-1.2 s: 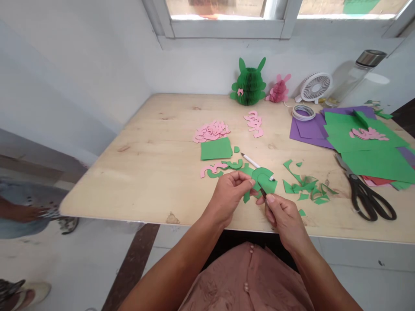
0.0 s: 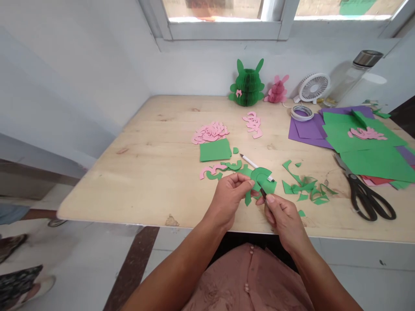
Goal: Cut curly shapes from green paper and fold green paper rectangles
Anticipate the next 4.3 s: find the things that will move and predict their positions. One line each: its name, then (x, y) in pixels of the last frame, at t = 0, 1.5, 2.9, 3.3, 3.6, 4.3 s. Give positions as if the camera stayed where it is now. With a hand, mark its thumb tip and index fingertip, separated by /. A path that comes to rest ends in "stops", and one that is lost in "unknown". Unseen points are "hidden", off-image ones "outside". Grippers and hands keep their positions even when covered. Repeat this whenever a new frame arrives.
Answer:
small black-bladed thread snips: (264, 194) (289, 189) (266, 196) (268, 194) stops
green paper piece with traced curls: (259, 177) (260, 188) (250, 171) (254, 171) stops
left hand: (258, 181)/(252, 186) (261, 192)/(253, 192) (259, 174)/(254, 179) (264, 175)/(261, 179) stops
right hand: (267, 194)/(258, 208) (273, 189)/(272, 196) (269, 191)/(264, 212) (272, 191)/(268, 213) stops

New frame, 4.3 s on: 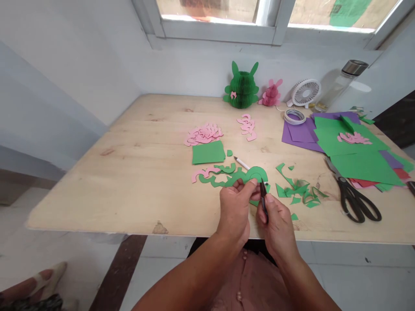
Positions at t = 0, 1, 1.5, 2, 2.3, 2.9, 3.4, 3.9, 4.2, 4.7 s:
small black-bladed thread snips: (263, 198) (261, 198) (263, 198) (262, 199) (283, 192) (277, 192) (269, 204) (259, 206) stops
green paper piece with traced curls: (250, 175) (247, 174) (249, 176) (246, 173) (251, 180) (251, 185) (244, 181) stops
left hand: (259, 179)/(257, 183) (256, 178)/(251, 181) (258, 180)/(254, 185) (253, 178)/(249, 182) (258, 184)/(254, 187) (259, 192)/(255, 199) (252, 186)/(247, 189) stops
right hand: (267, 194)/(262, 216) (265, 196)/(255, 208) (266, 193)/(256, 209) (266, 196)/(256, 207) (271, 194)/(267, 193) (261, 195)/(263, 196) (272, 200)/(258, 203) (263, 201)/(250, 212) stops

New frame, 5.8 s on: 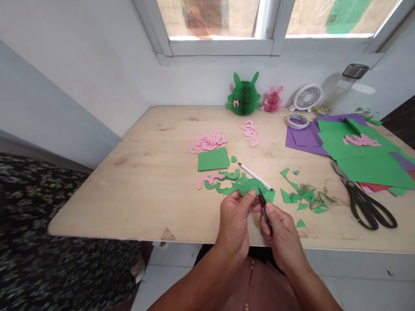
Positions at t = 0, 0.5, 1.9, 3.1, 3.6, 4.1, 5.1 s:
right hand: (266, 203)/(266, 227) (266, 204)/(267, 229) (268, 204)/(258, 215) (269, 204)/(261, 217) (269, 204)/(263, 219) (268, 203)/(259, 213) (268, 204)/(259, 214)

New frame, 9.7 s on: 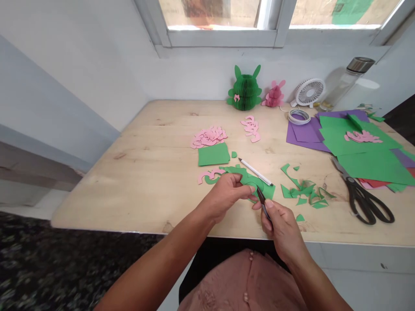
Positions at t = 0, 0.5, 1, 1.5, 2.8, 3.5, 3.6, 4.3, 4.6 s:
small black-bladed thread snips: (263, 203) (265, 202) (277, 191) (278, 192) (264, 207) (265, 205) stops
green paper piece with traced curls: (250, 181) (251, 182) (255, 188) (257, 189) (252, 185) (254, 182) stops
left hand: (261, 190)/(257, 191) (259, 190)/(254, 190) (262, 202)/(253, 200) (260, 194)/(249, 196) (255, 190)/(244, 193) (258, 189)/(249, 193) stops
right hand: (265, 199)/(255, 210) (266, 199)/(255, 210) (264, 195)/(264, 198) (264, 194)/(265, 198) (268, 202)/(255, 216) (268, 199)/(256, 212) stops

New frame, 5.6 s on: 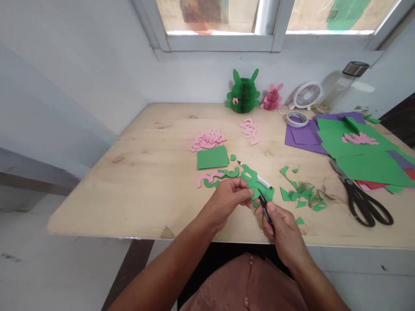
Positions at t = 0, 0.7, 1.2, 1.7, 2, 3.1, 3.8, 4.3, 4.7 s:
small black-bladed thread snips: (265, 207) (264, 207) (279, 196) (281, 200) (264, 208) stops
green paper piece with traced curls: (253, 184) (254, 185) (258, 191) (256, 190) (253, 188) (259, 189) stops
left hand: (260, 190)/(248, 195) (258, 192)/(249, 195) (260, 201)/(251, 199) (253, 194)/(247, 195) stops
right hand: (267, 201)/(258, 216) (266, 203)/(257, 217) (264, 200)/(266, 202) (279, 200)/(266, 201) (267, 208)/(255, 220) (267, 205)/(256, 218) stops

